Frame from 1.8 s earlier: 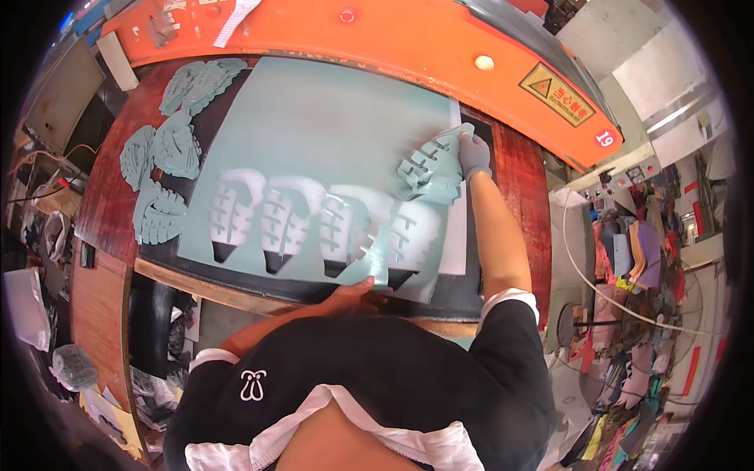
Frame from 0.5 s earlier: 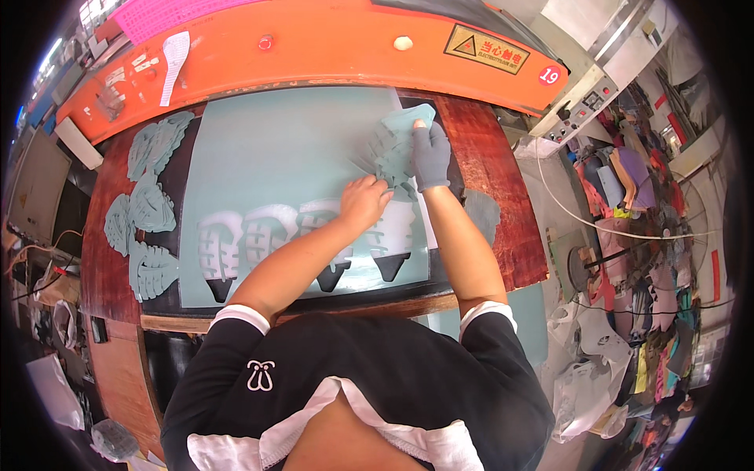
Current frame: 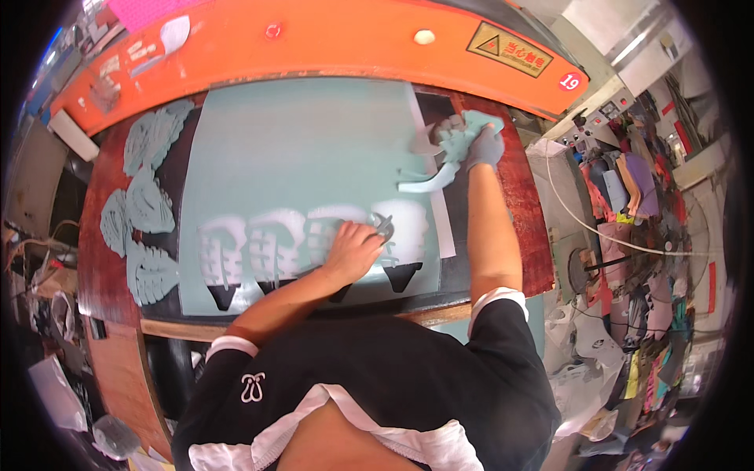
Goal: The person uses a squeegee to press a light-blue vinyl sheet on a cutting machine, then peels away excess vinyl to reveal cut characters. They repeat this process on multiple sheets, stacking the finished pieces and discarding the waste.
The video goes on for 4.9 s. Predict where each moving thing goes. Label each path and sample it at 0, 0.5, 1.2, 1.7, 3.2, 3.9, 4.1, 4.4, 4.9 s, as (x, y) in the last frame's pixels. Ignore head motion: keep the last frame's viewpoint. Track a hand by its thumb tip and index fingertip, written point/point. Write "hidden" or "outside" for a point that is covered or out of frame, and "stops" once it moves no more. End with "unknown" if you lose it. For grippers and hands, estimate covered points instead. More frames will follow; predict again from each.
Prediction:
bunch of light-blue cut pieces: (455, 144) (463, 113) (164, 265) (140, 277) (146, 270) stops
light-blue vinyl sheet with cutouts: (309, 183) (309, 183) (309, 183) (309, 183) (308, 211) (317, 210) (317, 208) (314, 201) (303, 209)
left hand: (383, 253)/(382, 243) (388, 264)/(392, 243) (176, 259)/(166, 248) (137, 321)/(132, 318) (209, 340)/(213, 333) (220, 250)/(212, 227) (219, 250)/(210, 227) (224, 252)/(214, 229) (201, 271)/(200, 257)
right hand: (491, 124)/(481, 128) (508, 76)/(494, 85) (172, 243)/(166, 229) (181, 258)/(170, 268) (462, 313)/(460, 321) (442, 263)/(450, 249) (485, 242)/(499, 232) (481, 225)/(507, 217) (487, 213)/(503, 204)

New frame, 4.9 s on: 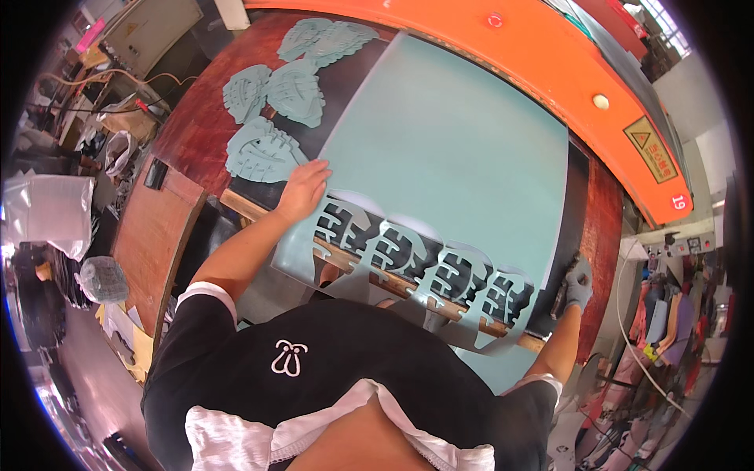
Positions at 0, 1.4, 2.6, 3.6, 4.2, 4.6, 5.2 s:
light-blue vinyl sheet with cutouts: (442, 183) (460, 184) stops
gray cutting die: (571, 285) (382, 140) stops
left hand: (323, 183)/(330, 171) (321, 183)/(329, 168) (374, 287)/(375, 284) (361, 251)/(361, 254) (353, 241)/(352, 246) (330, 229)/(329, 237) (354, 110)/(358, 100)
right hand: (571, 272)/(585, 272) (418, 223)/(443, 218) (389, 273)/(407, 266) (388, 284)/(407, 274) (391, 286)/(410, 278) (392, 287)/(413, 277) (394, 221)/(421, 193)

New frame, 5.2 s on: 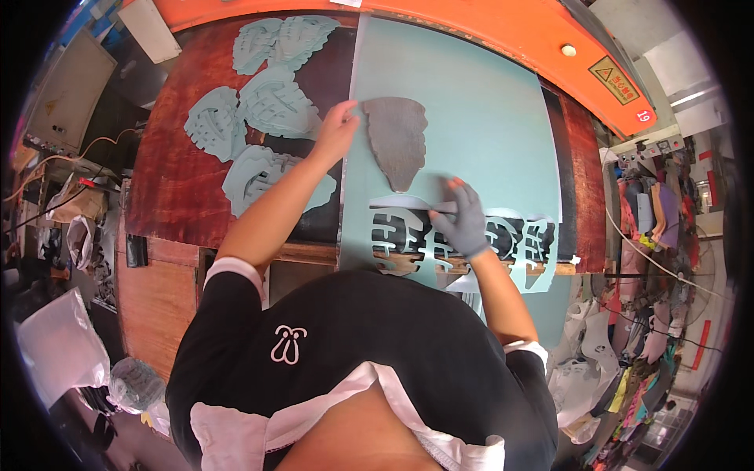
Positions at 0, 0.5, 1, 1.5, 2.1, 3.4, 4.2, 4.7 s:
left hand: (355, 118)/(353, 104) (373, 106)/(373, 96) (350, 101)/(351, 92) (353, 99)/(355, 88) (353, 101)/(355, 91) (358, 105)/(359, 95) (355, 99)/(356, 91) (353, 98)/(353, 89)
right hand: (434, 213)/(452, 183) (394, 200)/(420, 154) (380, 198)/(403, 155) (381, 197)/(378, 176) (378, 209)/(383, 179) (400, 201)/(420, 166) (486, 250)/(490, 243) (469, 228)/(474, 218)

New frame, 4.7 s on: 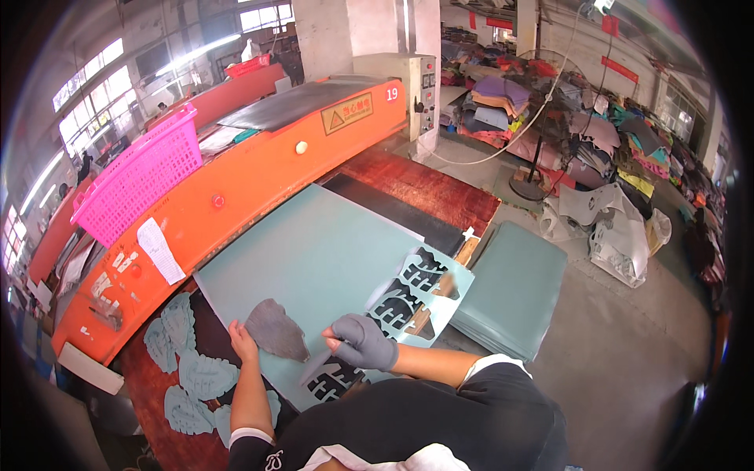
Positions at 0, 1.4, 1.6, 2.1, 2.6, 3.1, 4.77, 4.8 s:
red sliding table with black cutting board: (306, 300) (306, 300) (306, 300) (306, 300) (306, 300) (306, 300) (289, 333) (289, 334)
left hand: (240, 327)/(234, 321) (241, 319)/(244, 313) (240, 318)/(243, 313) (260, 336)/(245, 329) (301, 411)/(290, 403) (311, 423)/(304, 419) (309, 416)/(309, 419) (310, 416)/(311, 419)
right hand: (330, 344)/(327, 337) (320, 359)/(302, 322) (320, 357)/(301, 321) (319, 353)/(307, 320) (411, 308)/(417, 288) (533, 252)/(562, 251) (416, 304)/(417, 294) (416, 303)/(417, 294)

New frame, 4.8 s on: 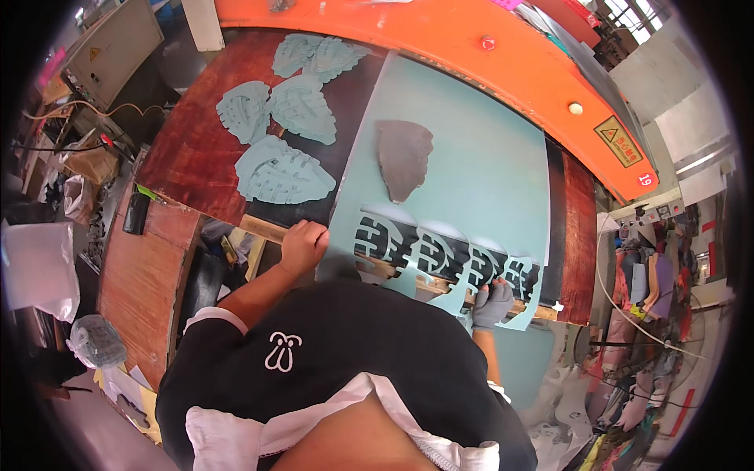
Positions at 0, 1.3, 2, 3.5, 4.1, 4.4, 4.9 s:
gray cutting die: (403, 155) (403, 155) (403, 155) (403, 155) (378, 283) (425, 308) (422, 326)
red sliding table with black cutting board: (401, 171) (409, 197) (399, 205) (366, 275) (370, 265) stops
left hand: (326, 233)/(323, 236) (323, 212)/(312, 220) (328, 216)/(316, 221) (313, 386)/(305, 389) (341, 351)/(338, 337) (340, 352)/(342, 343) (339, 351)/(343, 343)
right hand: (485, 286)/(493, 283) (576, 269)/(569, 262) (538, 260)/(534, 264) (487, 356)/(507, 347) (347, 329)/(377, 300) (404, 341)/(430, 311) (401, 335)/(430, 310)

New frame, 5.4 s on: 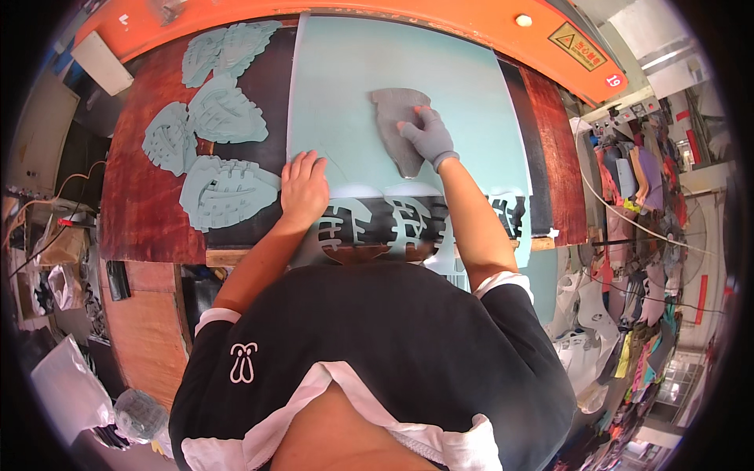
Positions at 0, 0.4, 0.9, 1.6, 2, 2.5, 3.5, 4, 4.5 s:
gray cutting die: (401, 127) (406, 119) (406, 119) (406, 119) (406, 119) (406, 119) (363, 192) (416, 176) (424, 182)
red sliding table with black cutting board: (348, 139) (353, 139) (366, 131) (331, 228) (329, 244) (348, 262) (342, 197) stops
left hand: (320, 177)/(322, 161) (284, 244)/(282, 230) (280, 218)/(282, 216) (289, 269)/(278, 274) (283, 289)/(271, 290) (278, 306)/(269, 317) (329, 247)/(326, 225) (343, 241)/(340, 219) (342, 239)/(342, 218)
right hand: (399, 126)/(415, 110) (476, 225)/(485, 217) (477, 212)/(483, 208) (522, 235)/(528, 223) (501, 251)/(505, 249) (498, 261)/(499, 263) (343, 208)/(367, 171) (404, 179)/(421, 158) (407, 196)/(425, 168)

